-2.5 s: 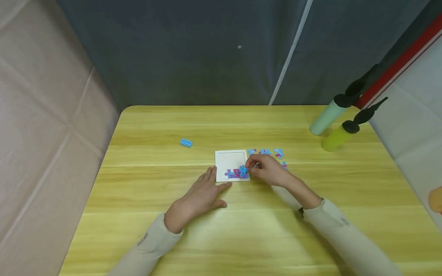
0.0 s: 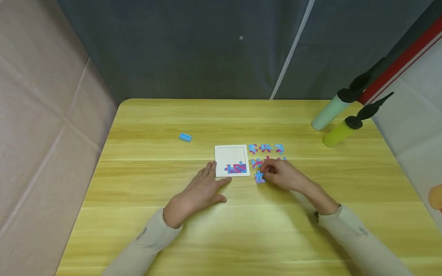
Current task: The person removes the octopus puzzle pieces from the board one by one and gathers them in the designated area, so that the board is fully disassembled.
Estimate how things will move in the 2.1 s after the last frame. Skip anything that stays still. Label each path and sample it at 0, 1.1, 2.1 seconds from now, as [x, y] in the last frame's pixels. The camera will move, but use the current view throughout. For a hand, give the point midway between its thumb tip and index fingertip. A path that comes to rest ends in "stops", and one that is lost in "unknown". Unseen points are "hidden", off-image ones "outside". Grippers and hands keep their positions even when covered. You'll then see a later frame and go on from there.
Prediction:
right hand: [264, 175] [237, 167] unknown

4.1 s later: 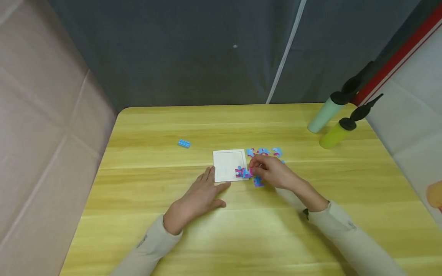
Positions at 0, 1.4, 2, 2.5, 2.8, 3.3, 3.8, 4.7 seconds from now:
blue and pink edge puzzle piece: [247, 173] [264, 176] [271, 179] [271, 180] [270, 180] [271, 180] [270, 181] hidden
right hand: [251, 171] [270, 174] [277, 177] [276, 177] [275, 178] [275, 179] [268, 174] [246, 172]

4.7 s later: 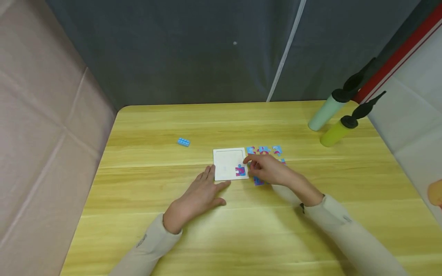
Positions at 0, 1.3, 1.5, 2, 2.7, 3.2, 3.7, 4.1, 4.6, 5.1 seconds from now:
magenta and blue corner puzzle piece: [240, 171] [238, 172] [236, 174] [235, 173] [236, 173] [244, 172] [250, 172] [255, 172] [261, 173] [263, 174]
right hand: [246, 171] [242, 172] [240, 172] [236, 173] [237, 168] [245, 166] [251, 167] [257, 167] [262, 168] [266, 169]

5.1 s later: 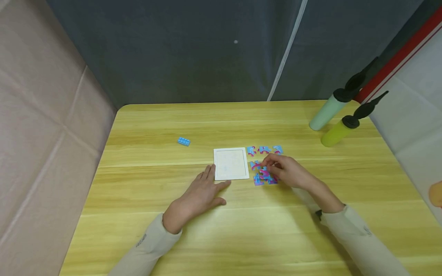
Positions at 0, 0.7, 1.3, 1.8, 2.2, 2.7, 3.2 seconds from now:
magenta and blue corner puzzle piece: [264, 174] [271, 175] [277, 175] [282, 176] [286, 177] [287, 177] hidden
right hand: [267, 169] [274, 170] [279, 171] [284, 171] [288, 172] [288, 173] unknown

